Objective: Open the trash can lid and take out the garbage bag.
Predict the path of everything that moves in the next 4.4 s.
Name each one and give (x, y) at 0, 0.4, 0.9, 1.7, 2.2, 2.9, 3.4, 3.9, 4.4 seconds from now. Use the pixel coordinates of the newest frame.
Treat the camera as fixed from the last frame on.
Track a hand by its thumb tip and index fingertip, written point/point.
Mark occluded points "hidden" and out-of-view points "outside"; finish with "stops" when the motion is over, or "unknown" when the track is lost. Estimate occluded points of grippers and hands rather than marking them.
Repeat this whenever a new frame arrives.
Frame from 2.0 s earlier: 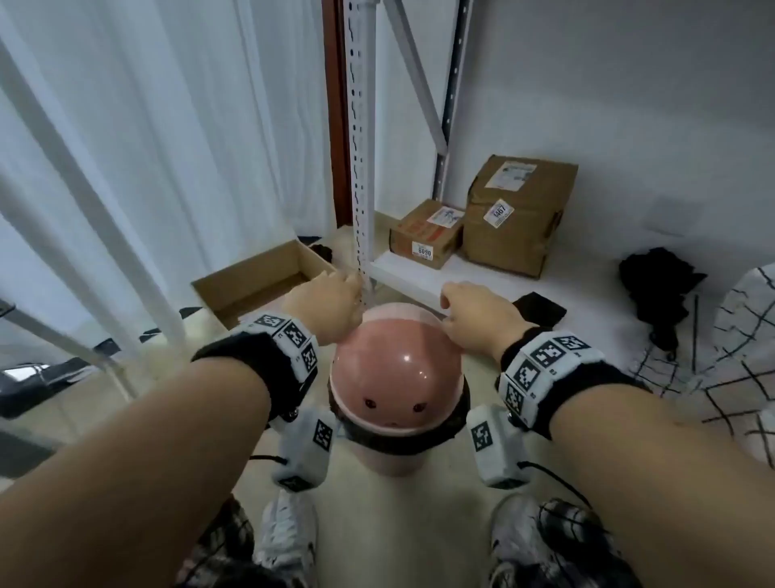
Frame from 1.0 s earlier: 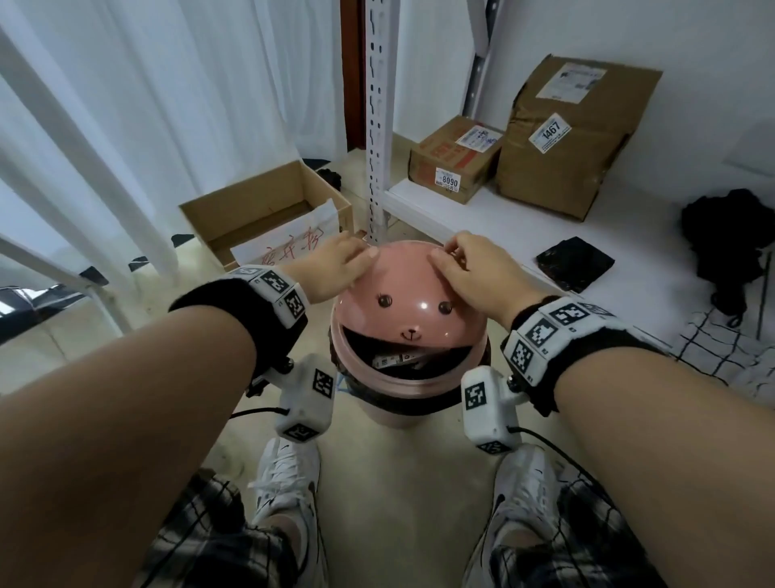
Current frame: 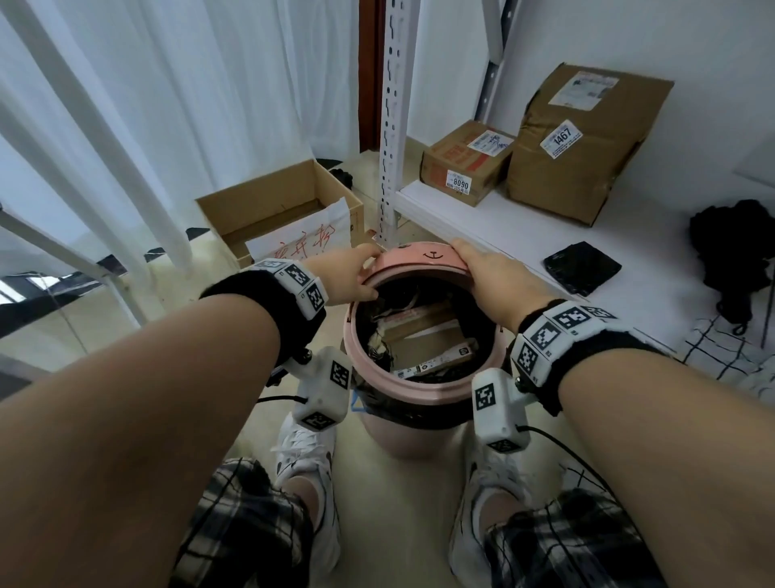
pink bear-face trash can lid: (421, 285) (420, 281) (419, 291) (421, 287) (434, 287) (517, 282) (483, 281) (486, 279) (501, 264)
pink trash can: (418, 406) (410, 404) (414, 401) (416, 395) (409, 391) (437, 370) (421, 382) (412, 385) (442, 371)
black drawstring garbage bag: (421, 346) (420, 337) (420, 347) (423, 344) (431, 333) (468, 326) (453, 332) (444, 333) (448, 313)
left hand: (378, 293)/(378, 253) (372, 278)/(378, 243) (369, 301)/(370, 260) (363, 332)/(352, 334) (370, 333)/(372, 340) (441, 332)/(417, 297) (415, 328)/(409, 310) (409, 322)/(401, 308) (460, 359)/(409, 283)
right hand: (467, 277)/(451, 233) (474, 274)/(462, 244) (470, 292)/(451, 241) (475, 288)/(469, 258) (407, 380)/(405, 373) (442, 345)/(457, 328) (419, 344)/(435, 339) (421, 350)/(440, 339) (453, 304)/(466, 290)

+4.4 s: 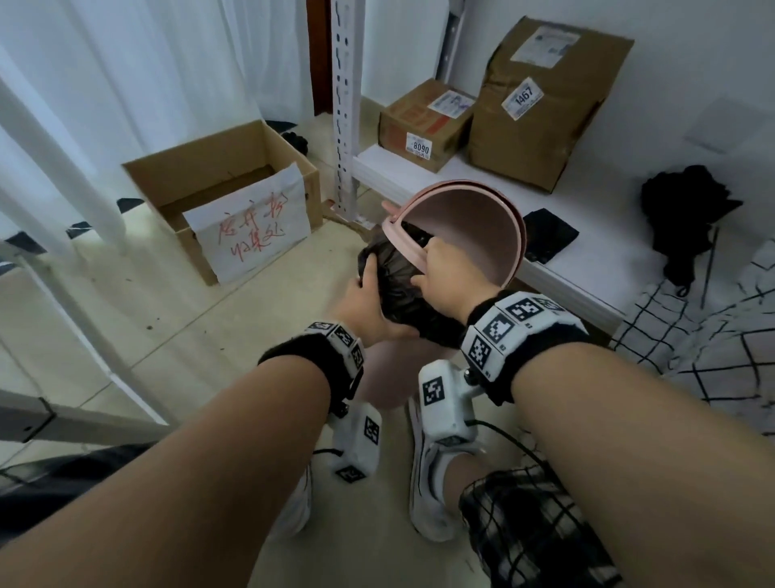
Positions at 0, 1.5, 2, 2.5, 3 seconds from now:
pink bear-face trash can lid: (460, 230) (521, 235) (525, 240) (553, 241) (488, 226)
pink trash can: (402, 346) (421, 341) (425, 346) (431, 337) (400, 339)
black drawstring garbage bag: (406, 285) (447, 287) (453, 288) (463, 289) (416, 310)
left hand: (420, 332)/(366, 254) (437, 325)/(403, 254) (438, 326)/(408, 252) (443, 322)/(419, 250) (414, 248)/(394, 268)
right hand: (412, 275)/(425, 260) (458, 254)/(464, 263) (468, 258)/(465, 256) (478, 273)/(491, 255) (405, 278)/(419, 245)

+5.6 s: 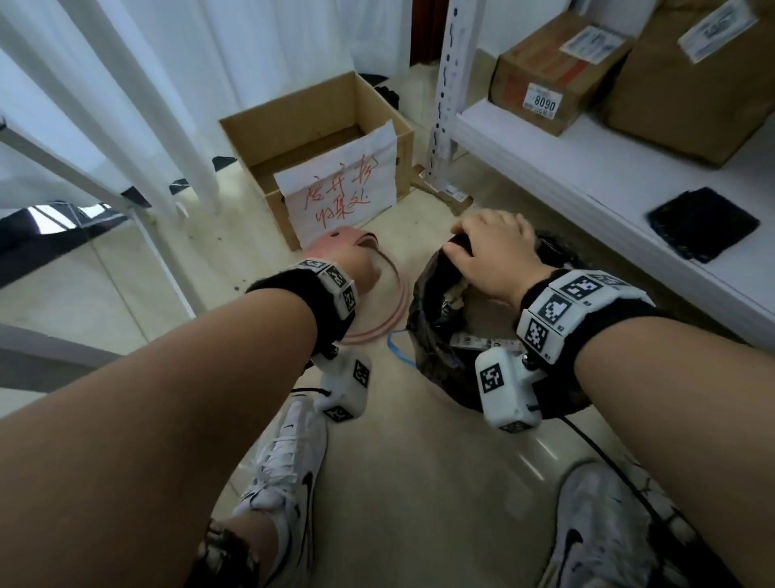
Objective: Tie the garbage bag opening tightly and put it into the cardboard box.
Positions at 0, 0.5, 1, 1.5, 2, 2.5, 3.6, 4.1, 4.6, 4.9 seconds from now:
pink bear-face trash can lid: (363, 273) (383, 356) stops
pink trash can: (484, 333) (484, 356) stops
black drawstring garbage bag: (484, 321) (499, 327) (497, 298) (486, 298) (490, 296) (475, 291) (468, 297) (481, 299) (504, 289) (509, 288)
left hand: (380, 269)/(364, 257) (426, 306)/(412, 324) (455, 223)/(427, 238) (428, 225)/(409, 238) (421, 222)/(428, 273) (414, 216)/(405, 226) (449, 201)/(444, 198) (433, 214)/(424, 201) (469, 177)/(460, 182) (462, 201)/(449, 194)
right hand: (446, 240)/(451, 230) (516, 298)/(528, 272) (504, 254)/(504, 205) (523, 265)/(534, 209) (479, 255)/(474, 203) (470, 239)/(466, 187) (460, 218)/(451, 204) (533, 208)/(522, 217) (604, 211)/(584, 213) (610, 203)/(601, 200)

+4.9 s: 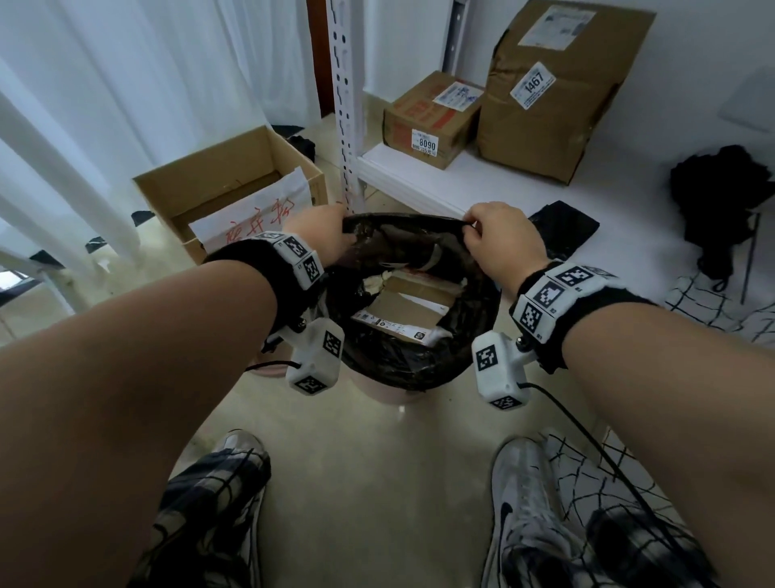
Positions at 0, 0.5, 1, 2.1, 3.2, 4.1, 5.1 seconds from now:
black drawstring garbage bag: (406, 301) (407, 292) (420, 286) (418, 301) (411, 308) (395, 282) (407, 281)
left hand: (354, 232)/(345, 227) (337, 243)/(307, 239) (372, 261)/(358, 229) (436, 282)/(434, 273) (356, 264)/(358, 259) (319, 230)/(303, 240) (342, 224)/(330, 233)
right hand: (468, 222)/(465, 220) (478, 234)/(486, 233) (496, 255)/(520, 269) (490, 279)/(462, 263) (465, 320)/(489, 327) (483, 240)/(471, 239) (476, 221)/(476, 205)

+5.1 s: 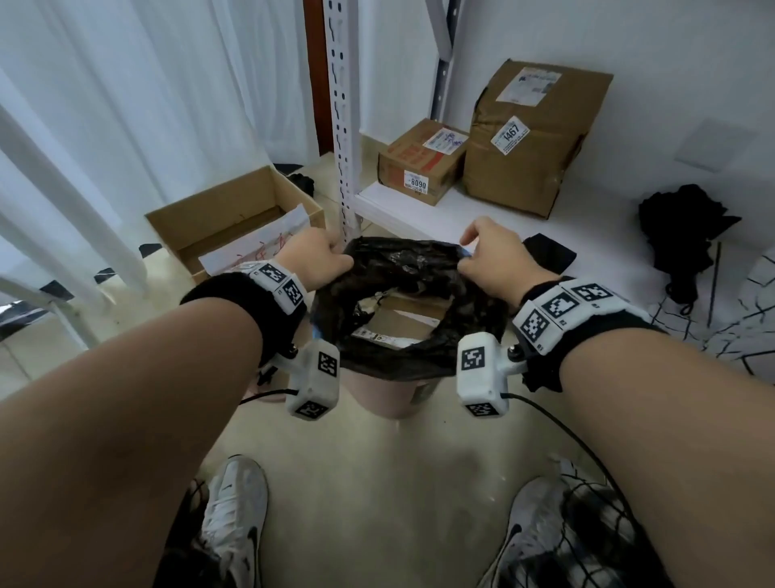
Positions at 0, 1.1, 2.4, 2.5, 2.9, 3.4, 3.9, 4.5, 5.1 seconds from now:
black drawstring garbage bag: (402, 309) (401, 331) (410, 331) (411, 331) (409, 325) (400, 330) (412, 319) (414, 321) (402, 324)
left hand: (344, 259)/(333, 267) (365, 280)/(368, 275) (348, 266)/(323, 265) (356, 275)/(315, 264) (345, 273)/(326, 276) (344, 248)/(321, 269) (357, 236)/(324, 251) (355, 227)/(334, 243) (345, 193)/(338, 213)
right hand: (463, 256)/(462, 241) (407, 280)/(398, 215) (475, 252)/(468, 252) (466, 257)/(466, 253) (484, 263)/(481, 263) (427, 279)/(453, 266) (455, 272)/(488, 260) (500, 276)/(496, 281) (474, 277)/(472, 275)

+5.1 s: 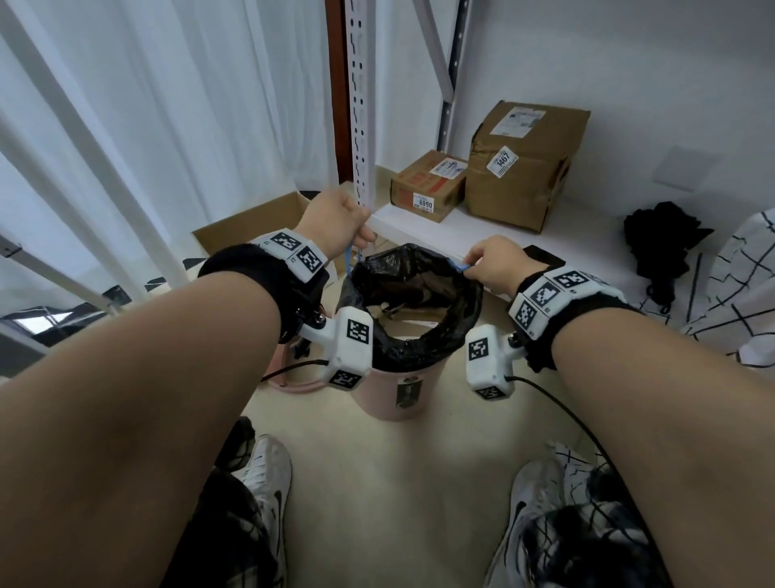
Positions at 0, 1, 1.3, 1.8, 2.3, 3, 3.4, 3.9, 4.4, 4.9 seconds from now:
black drawstring garbage bag: (409, 306) (405, 308) (407, 313) (411, 310) (383, 325) (362, 326) (358, 318) (375, 326) (393, 317) (396, 322)
left hand: (366, 202)/(361, 215) (394, 208)/(387, 215) (385, 204)/(386, 206) (383, 202)/(384, 166) (364, 275)/(345, 262) (312, 283)/(306, 284) (318, 267)/(315, 242) (305, 244)/(308, 224) (389, 229)/(401, 223) (384, 290)/(374, 281)
right hand: (468, 269)/(466, 270) (455, 166)/(457, 190) (446, 179)/(440, 181) (424, 210)/(432, 155) (383, 275)/(405, 251) (307, 295)/(310, 273) (323, 269)/(326, 278) (378, 276)/(379, 284) (430, 274)/(412, 268) (432, 281)/(441, 276)

